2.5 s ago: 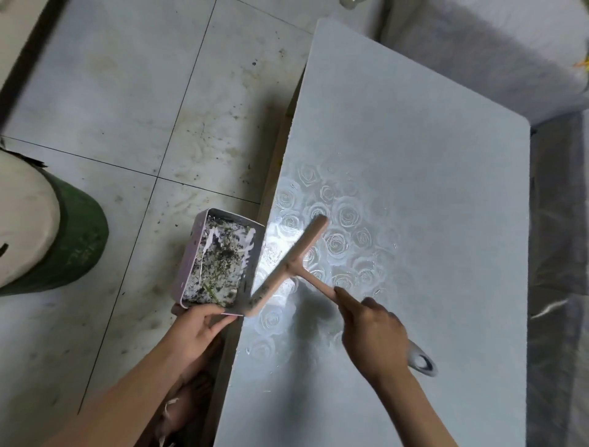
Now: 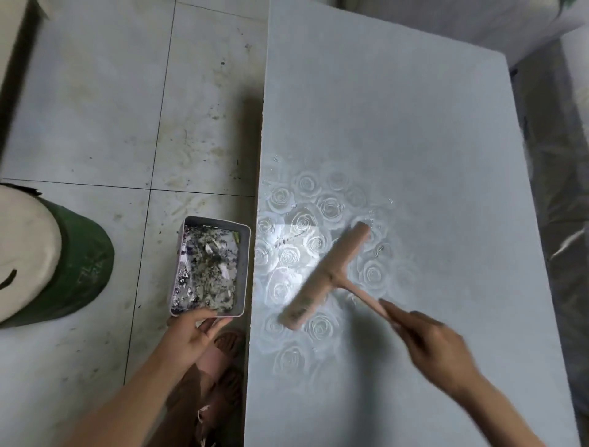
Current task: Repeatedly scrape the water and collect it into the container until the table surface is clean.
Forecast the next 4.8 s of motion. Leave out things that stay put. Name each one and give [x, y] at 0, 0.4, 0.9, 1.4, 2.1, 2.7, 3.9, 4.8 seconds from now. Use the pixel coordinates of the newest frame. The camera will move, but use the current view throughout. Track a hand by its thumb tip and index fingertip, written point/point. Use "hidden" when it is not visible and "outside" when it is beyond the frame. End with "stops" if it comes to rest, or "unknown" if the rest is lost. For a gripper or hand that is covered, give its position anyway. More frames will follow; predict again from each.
pink squeegee: [338, 279] [290, 246] [277, 223] [263, 204] [249, 162] outside outside outside
purple rectangular container: [211, 268] [219, 250] [223, 237] [217, 229] [206, 228] outside outside hidden
left hand: [215, 311]/[213, 301] [229, 299]/[234, 288] [233, 290]/[233, 275] [233, 282]/[234, 269] [216, 279]/[218, 266] outside outside outside
right hand: [384, 331]/[371, 300] [347, 258]/[325, 240] [330, 231]/[309, 213] [311, 203]/[289, 186] [309, 191]/[291, 169] [74, 162]/[38, 118] outside outside

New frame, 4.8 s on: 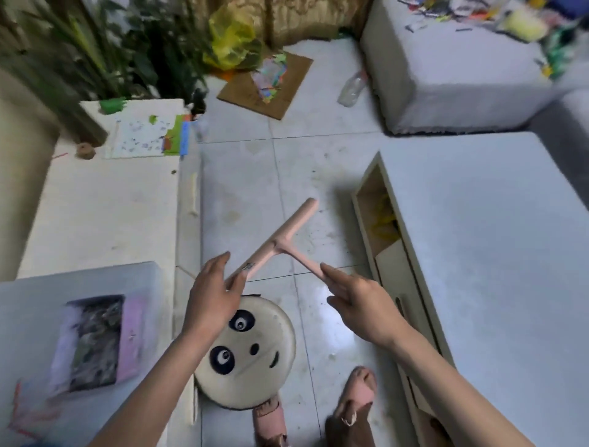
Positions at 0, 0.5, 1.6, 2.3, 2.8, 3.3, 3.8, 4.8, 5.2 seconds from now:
pink squeegee: [283, 245] [448, 247] [439, 129] [444, 162] [428, 125] [427, 124] [421, 125] [449, 143] [412, 134]
left hand: [241, 269]/[225, 250] [406, 264]/[400, 250] [396, 143]/[391, 136] [379, 145]/[382, 138] [373, 138]/[375, 137] [361, 150]/[360, 149] [367, 145]/[364, 150] [389, 151]/[390, 145] [397, 141]/[397, 137]
right hand: [331, 295]/[320, 264] [494, 299]/[488, 264] [447, 152]/[446, 149] [460, 181]/[460, 169] [444, 140]/[436, 132] [443, 142]/[435, 124] [440, 140]/[432, 129] [464, 162]/[460, 149] [432, 143]/[428, 138]

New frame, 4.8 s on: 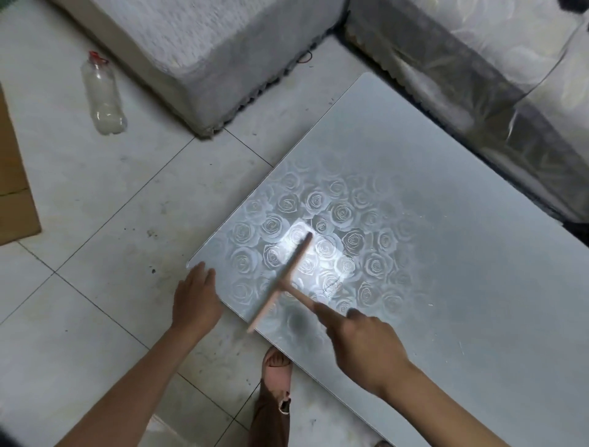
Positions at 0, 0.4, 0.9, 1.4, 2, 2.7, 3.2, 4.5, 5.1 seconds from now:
pink squeegee: [287, 287] [225, 241] [274, 262] [229, 238] [228, 247] [273, 271] [344, 315] [343, 325] [252, 251]
left hand: [213, 290]/[209, 265] [213, 252]/[210, 235] [264, 269]/[269, 252] [219, 252]/[221, 241] [216, 258]/[218, 248] [256, 286]/[260, 273] [325, 344]/[335, 319] [321, 332]/[320, 313] [183, 269]/[189, 248]
right hand: [330, 322]/[310, 291] [262, 270]/[251, 251] [315, 304]/[303, 277] [269, 270]/[256, 257] [268, 279]/[256, 259] [319, 312]/[306, 287] [397, 374]/[385, 349] [409, 371]/[395, 357] [297, 289]/[282, 266]

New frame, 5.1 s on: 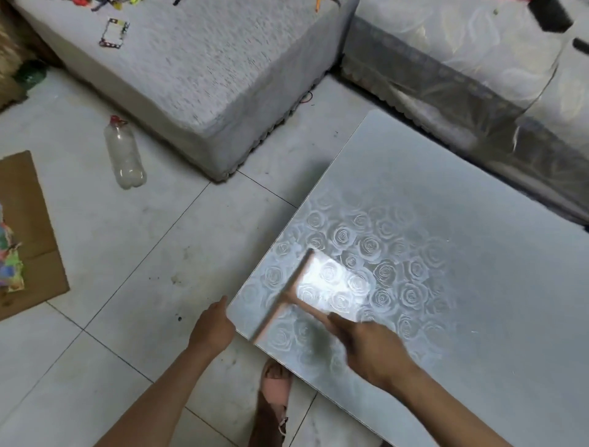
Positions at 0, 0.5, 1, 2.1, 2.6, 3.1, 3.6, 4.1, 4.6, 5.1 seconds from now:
pink squeegee: [293, 298] [292, 278] [343, 270] [377, 210] [349, 176] [349, 166] [364, 151] [404, 142] [442, 157] [459, 180]
left hand: [222, 320]/[224, 297] [230, 303]/[233, 298] [260, 290]/[258, 272] [301, 241]/[302, 220] [305, 210]/[300, 187] [305, 193]/[305, 195] [328, 169]/[333, 158] [342, 156]/[345, 142] [339, 162]/[348, 146] [341, 157]/[348, 147]
right hand: [345, 334]/[324, 310] [344, 305]/[324, 286] [388, 296]/[365, 276] [406, 216]/[398, 212] [385, 185]/[375, 186] [383, 171]/[373, 172] [399, 153]/[389, 153] [438, 138]/[430, 137] [477, 153]/[468, 157] [496, 193]/[486, 201]

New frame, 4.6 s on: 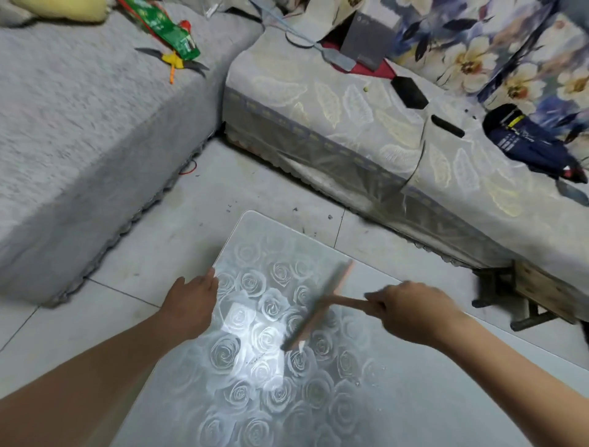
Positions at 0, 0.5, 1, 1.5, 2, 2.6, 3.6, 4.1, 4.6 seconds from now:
pink squeegee: [330, 300] [356, 323] [347, 299] [375, 285] [426, 324] [460, 327] outside outside outside
left hand: [203, 302]/[217, 270] [205, 294]/[217, 270] [251, 308]/[268, 276] [267, 320]/[275, 289] [273, 317]/[276, 287] [338, 370]/[336, 353] [379, 435]/[377, 409] outside [336, 437]/[335, 420]
right hand: [368, 299]/[361, 296] [400, 353]/[391, 352] [380, 338]/[371, 330] [410, 323]/[385, 303] [461, 354]/[434, 335] [487, 361]/[468, 350] outside outside outside

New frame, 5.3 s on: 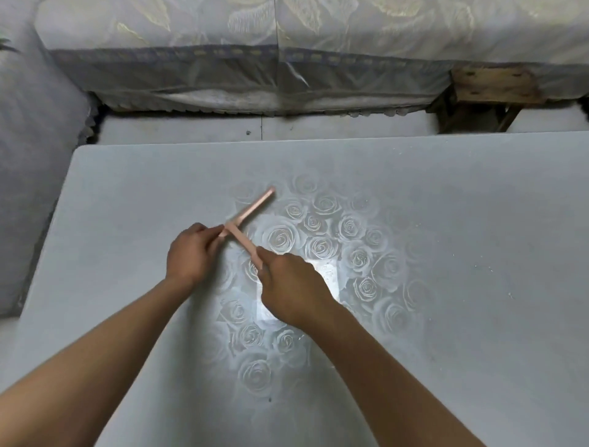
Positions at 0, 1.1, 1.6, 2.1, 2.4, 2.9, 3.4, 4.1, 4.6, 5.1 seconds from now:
pink squeegee: [233, 229] [373, 302] [541, 326] [529, 334] [564, 340] [564, 335] [532, 347] outside outside outside
left hand: [222, 233]/[225, 226] [355, 311]/[355, 297] [353, 284]/[335, 272] [404, 309]/[388, 258] [403, 313]/[387, 252] [400, 312]/[381, 255] [428, 311]/[423, 265] [504, 422]/[486, 369] [485, 438]/[467, 389] outside/[411, 433]
right hand: [262, 266]/[253, 248] [435, 375]/[420, 338] outside outside outside outside outside outside outside outside

